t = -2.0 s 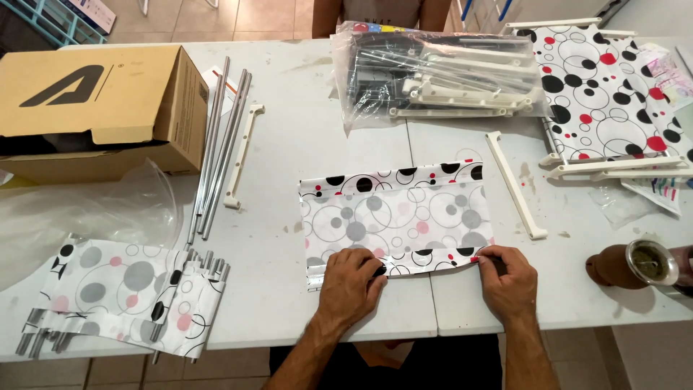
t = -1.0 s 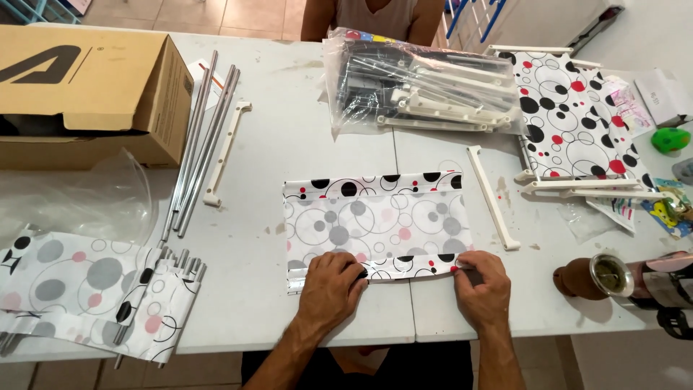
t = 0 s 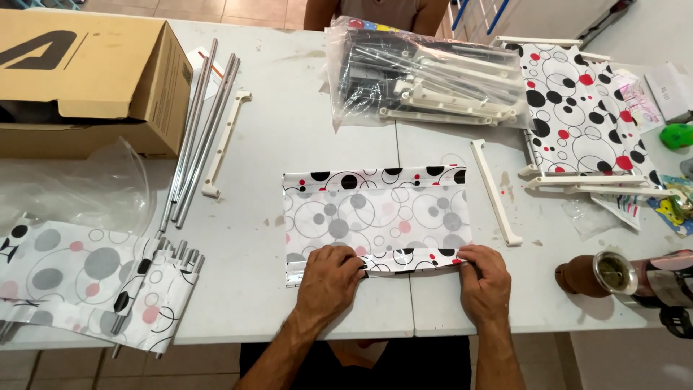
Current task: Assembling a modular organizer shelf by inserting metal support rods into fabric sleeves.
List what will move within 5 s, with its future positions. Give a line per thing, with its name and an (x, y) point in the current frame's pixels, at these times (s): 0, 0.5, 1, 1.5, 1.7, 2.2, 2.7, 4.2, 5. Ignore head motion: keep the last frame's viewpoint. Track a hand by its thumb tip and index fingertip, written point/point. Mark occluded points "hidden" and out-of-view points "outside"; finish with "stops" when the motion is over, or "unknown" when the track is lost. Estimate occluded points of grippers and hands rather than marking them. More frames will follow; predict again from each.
white fabric sleeve with circle pattern: (376, 221) (376, 220) (387, 219) (386, 218) (382, 216) (378, 220) (359, 225) (351, 212) (343, 214)
pair of metal rods: (206, 141) (206, 141) (206, 141) (211, 123) (216, 126) (218, 122) (432, 232) (535, 364) (542, 360)
left hand: (360, 270)/(358, 266) (361, 271)/(359, 266) (313, 243)/(312, 232) (199, 198)/(188, 193) (204, 191)/(187, 190) (189, 186)/(183, 197) (358, 317)/(352, 327) (412, 283)/(406, 283) (412, 288)/(408, 288)
right hand: (468, 263)/(457, 255) (467, 262)/(457, 254) (466, 263)/(460, 255) (465, 263)/(459, 255) (463, 262)/(458, 255) (451, 270)/(451, 265) (432, 317)/(424, 274) (546, 383)/(540, 370) (550, 377)/(544, 358)

